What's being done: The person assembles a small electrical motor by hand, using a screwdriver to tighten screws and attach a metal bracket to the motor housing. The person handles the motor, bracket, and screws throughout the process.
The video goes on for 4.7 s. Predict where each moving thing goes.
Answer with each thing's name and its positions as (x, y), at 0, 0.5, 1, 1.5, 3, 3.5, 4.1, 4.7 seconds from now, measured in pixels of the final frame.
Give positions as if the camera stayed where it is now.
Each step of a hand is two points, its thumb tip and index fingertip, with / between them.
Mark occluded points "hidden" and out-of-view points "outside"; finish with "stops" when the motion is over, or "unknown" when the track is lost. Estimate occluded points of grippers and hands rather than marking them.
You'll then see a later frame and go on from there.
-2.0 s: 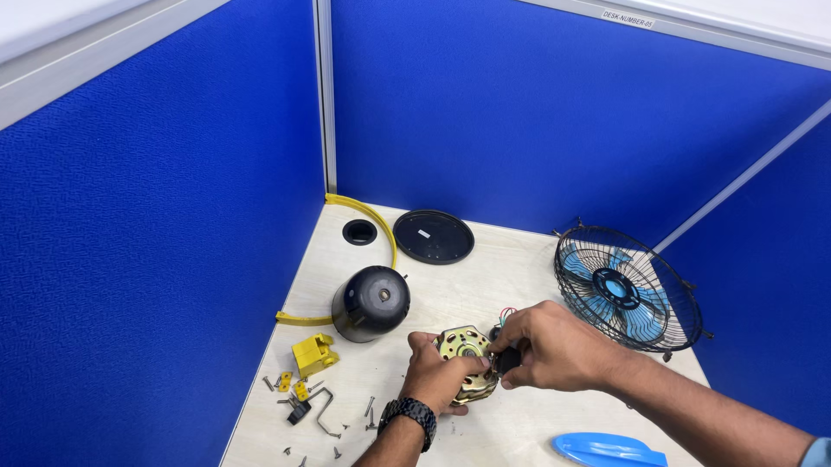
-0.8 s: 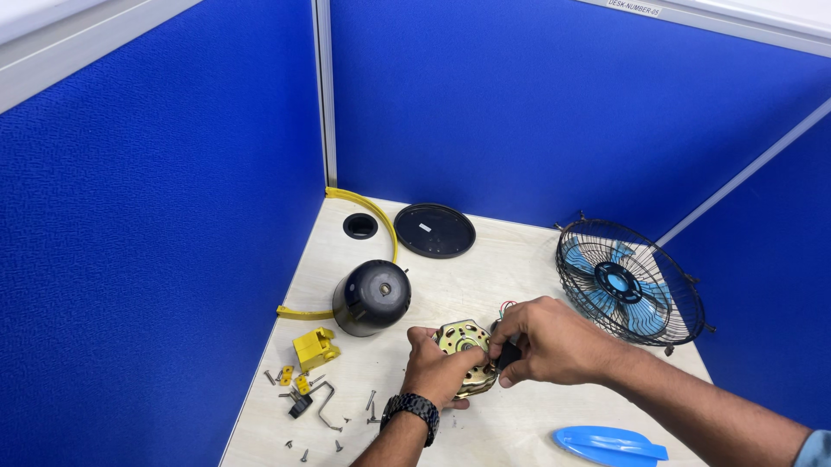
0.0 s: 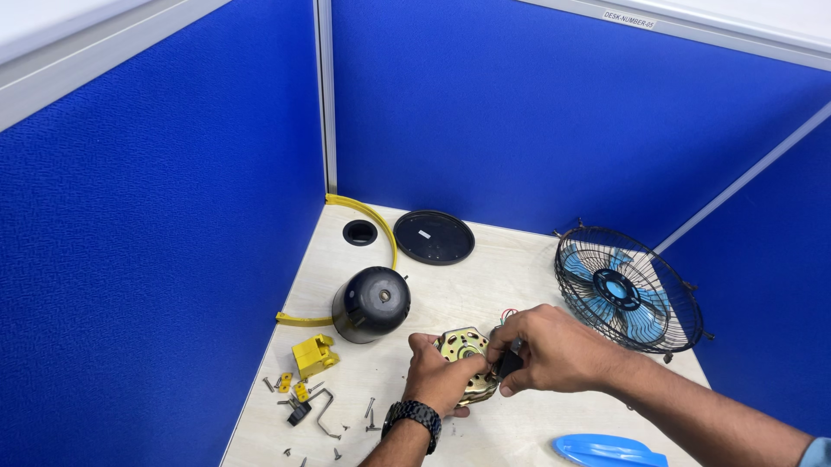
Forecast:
black-handled screwdriver: hidden (535, 347) (566, 309) (520, 267) (503, 273) (512, 275) stops
right hand: (497, 397)/(490, 365) (525, 347)/(525, 319) (547, 296)/(555, 278) (527, 231)/(541, 180) (500, 238)/(493, 183) (511, 229)/(501, 187) (520, 221)/(520, 201) (524, 220)/(519, 203)

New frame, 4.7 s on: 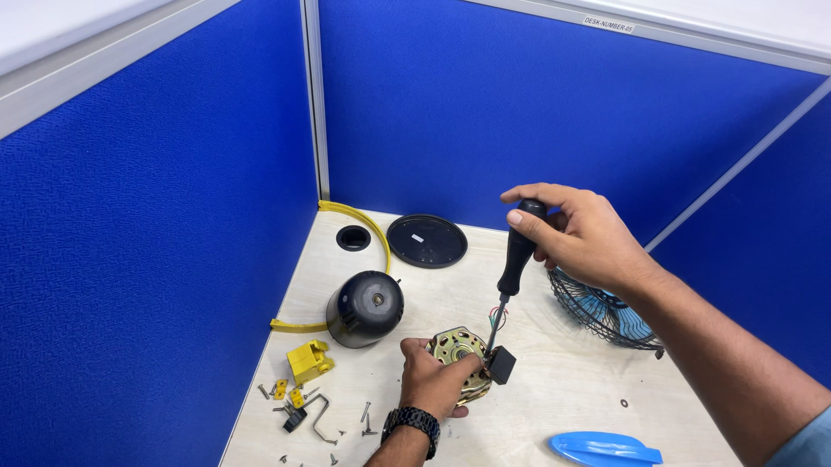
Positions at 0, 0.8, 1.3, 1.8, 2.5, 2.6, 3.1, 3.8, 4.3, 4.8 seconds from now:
right hand: (515, 221)/(510, 205) (523, 234)/(512, 193) (515, 226)/(507, 195) (510, 230)/(503, 197) (514, 232)/(496, 194) (511, 229)/(494, 190) (515, 222)/(489, 185) (490, 232)/(490, 195) (492, 228)/(489, 192) (501, 227)/(483, 190)

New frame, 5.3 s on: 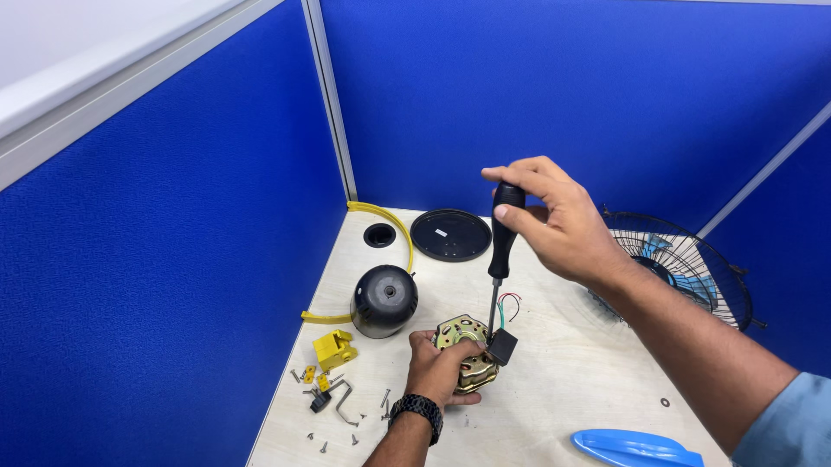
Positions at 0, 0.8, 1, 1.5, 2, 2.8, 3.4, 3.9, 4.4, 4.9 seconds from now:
left hand: (481, 345)/(438, 335) (482, 342)/(440, 335) (479, 341)/(436, 334) (484, 345)/(443, 335) (480, 346)/(439, 336) (495, 344)/(448, 335) (488, 336)/(453, 320) (489, 334)/(453, 330) (473, 329)/(434, 329) (485, 336)/(450, 330)
right hand: (496, 209)/(483, 173) (493, 229)/(499, 192) (509, 212)/(496, 173) (506, 213)/(488, 170) (512, 221)/(501, 170) (503, 227)/(509, 181) (502, 235)/(498, 178) (516, 229)/(498, 175) (499, 232)/(496, 180) (493, 242)/(490, 191)

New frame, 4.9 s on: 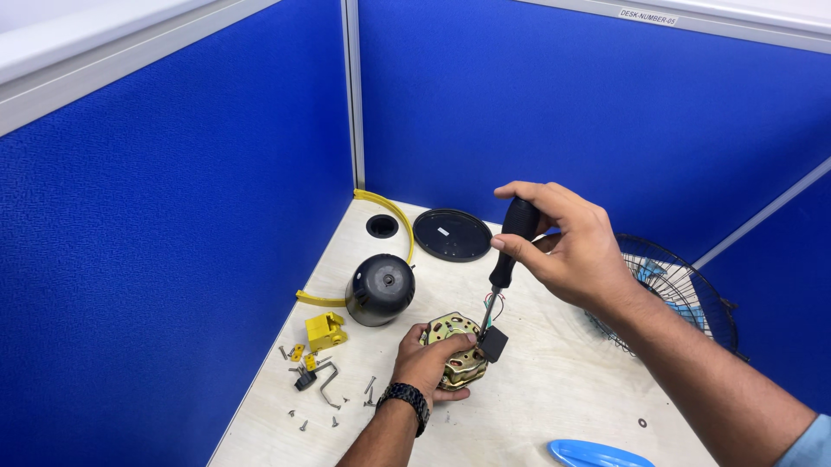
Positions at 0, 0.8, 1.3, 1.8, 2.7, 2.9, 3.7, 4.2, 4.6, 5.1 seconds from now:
right hand: (496, 245)/(500, 195) (517, 228)/(499, 173) (511, 219)/(497, 172) (520, 214)/(506, 184) (499, 236)/(501, 199) (510, 235)/(502, 193) (506, 241)/(497, 195) (520, 219)/(508, 181) (521, 215)/(500, 177) (523, 223)/(501, 184)

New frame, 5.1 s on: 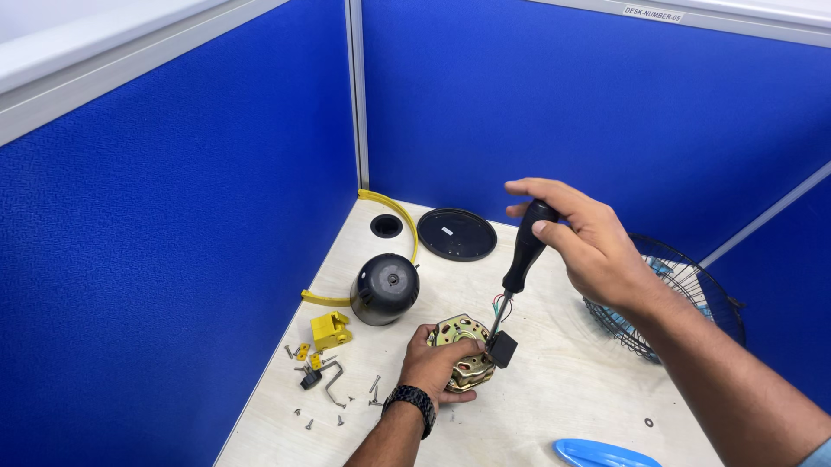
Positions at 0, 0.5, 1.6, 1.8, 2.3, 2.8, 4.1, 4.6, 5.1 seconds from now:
black-handled screwdriver: (515, 275) (512, 275) (515, 274) (515, 274) (510, 269) (503, 273) (543, 351) (502, 310) (502, 310)
left hand: (482, 347)/(445, 332) (483, 347)/(450, 334) (483, 346)/(451, 332) (476, 340)/(445, 330) (479, 343)/(444, 332) (479, 344)/(445, 332) (430, 311)/(442, 329) (440, 310)/(445, 329) (451, 314)/(449, 333)
right hand: (529, 222)/(506, 183) (533, 232)/(506, 172) (520, 229)/(524, 195) (520, 231)/(532, 198) (512, 236)/(513, 184) (503, 247)/(499, 196) (546, 390)/(559, 379) (485, 383)/(499, 339) (481, 370)/(488, 335)

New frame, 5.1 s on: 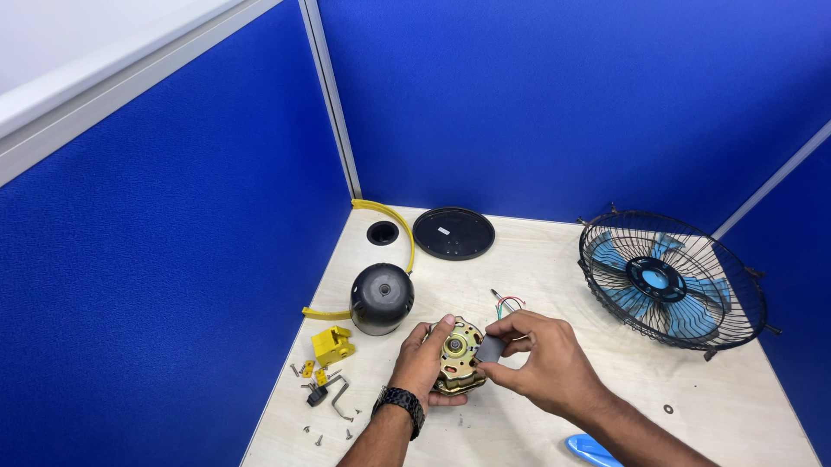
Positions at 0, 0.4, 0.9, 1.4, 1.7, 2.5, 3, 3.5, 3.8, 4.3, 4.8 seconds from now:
bent metal bracket: (339, 394) (339, 394) (339, 394) (339, 394) (337, 381) (432, 345) (456, 352) (455, 347) (438, 329) (451, 349) (451, 349)
left hand: (450, 314)/(452, 333) (453, 316)/(454, 331) (454, 315)/(454, 329) (434, 315)/(424, 336) (347, 393)/(337, 366) (440, 356)/(440, 328) (461, 374)/(454, 331) (461, 359)/(455, 328) (440, 353)/(448, 316) (453, 373)/(466, 337) (454, 375)/(466, 338)
right hand: (482, 369)/(488, 332) (486, 371)/(479, 334) (485, 373)/(478, 328) (464, 396)/(459, 297) (465, 394)/(462, 299) (469, 404)/(462, 308) (465, 402)/(460, 304) (462, 402)/(459, 302) (470, 405)/(459, 304) (469, 404)/(458, 294) (469, 407)/(458, 296)

